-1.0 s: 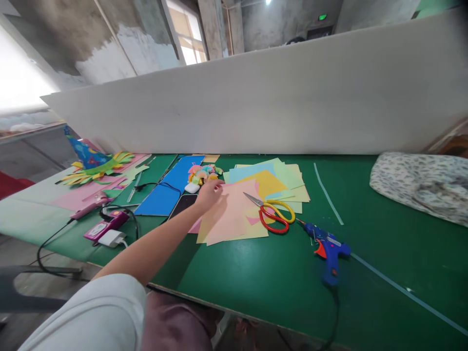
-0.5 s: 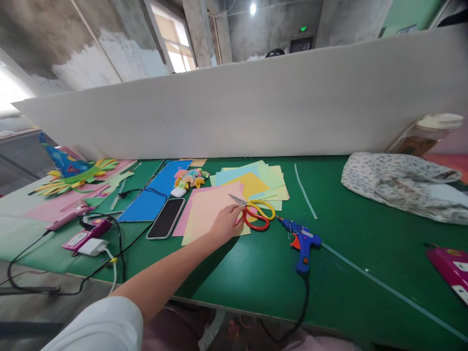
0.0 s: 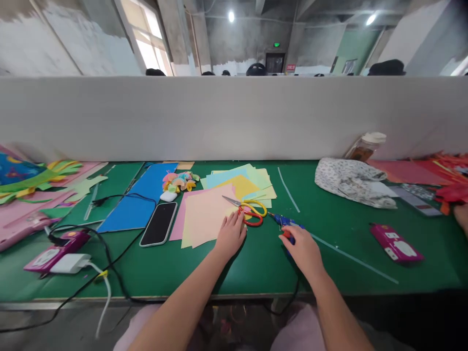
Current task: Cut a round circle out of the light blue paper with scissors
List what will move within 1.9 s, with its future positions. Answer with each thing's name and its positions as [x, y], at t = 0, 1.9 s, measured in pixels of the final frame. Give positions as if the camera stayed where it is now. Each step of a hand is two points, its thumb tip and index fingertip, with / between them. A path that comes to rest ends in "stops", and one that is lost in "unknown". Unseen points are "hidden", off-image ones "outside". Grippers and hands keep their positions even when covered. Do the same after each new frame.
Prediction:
red and yellow scissors: [248, 210] [304, 205]
left hand: [247, 229]/[246, 217] [242, 242]/[241, 231]
right hand: [281, 233]/[281, 229] [302, 202]/[304, 196]

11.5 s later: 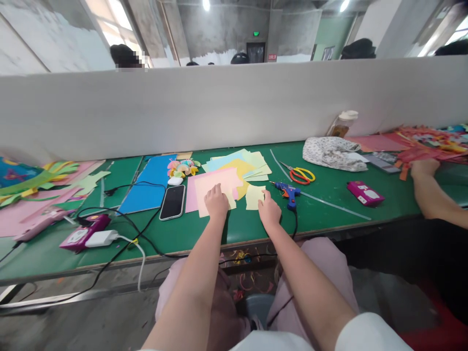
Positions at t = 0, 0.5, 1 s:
left hand: [228, 192]/[223, 186] [216, 210]/[214, 201] [216, 208]/[212, 202]

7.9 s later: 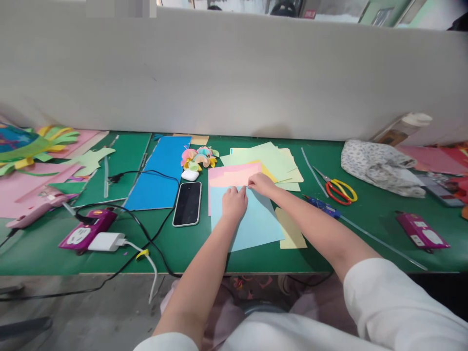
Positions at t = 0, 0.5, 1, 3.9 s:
light blue paper sheet: [250, 220] [250, 221] [250, 220] [237, 192]
right hand: [245, 186]/[245, 182] [246, 189]/[246, 185] [247, 193]/[247, 189] [252, 196]/[253, 196]

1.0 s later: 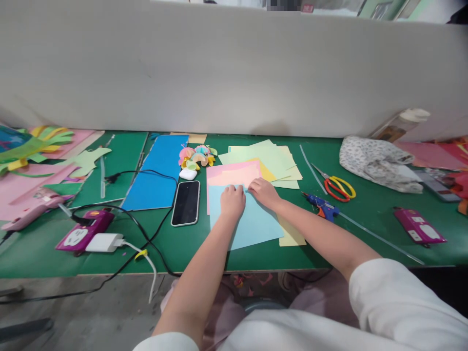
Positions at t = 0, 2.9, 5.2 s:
light blue paper sheet: [249, 218] [236, 191] [239, 189]
right hand: [246, 191]/[246, 188] [251, 194]/[252, 194] [271, 201]/[274, 197]

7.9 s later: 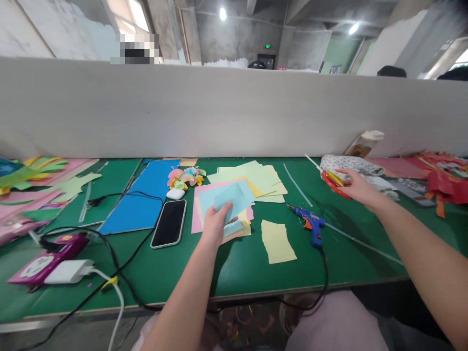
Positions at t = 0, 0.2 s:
red and yellow scissors: [331, 178] [320, 192]
right hand: [331, 176]/[331, 170] [314, 196]/[310, 178]

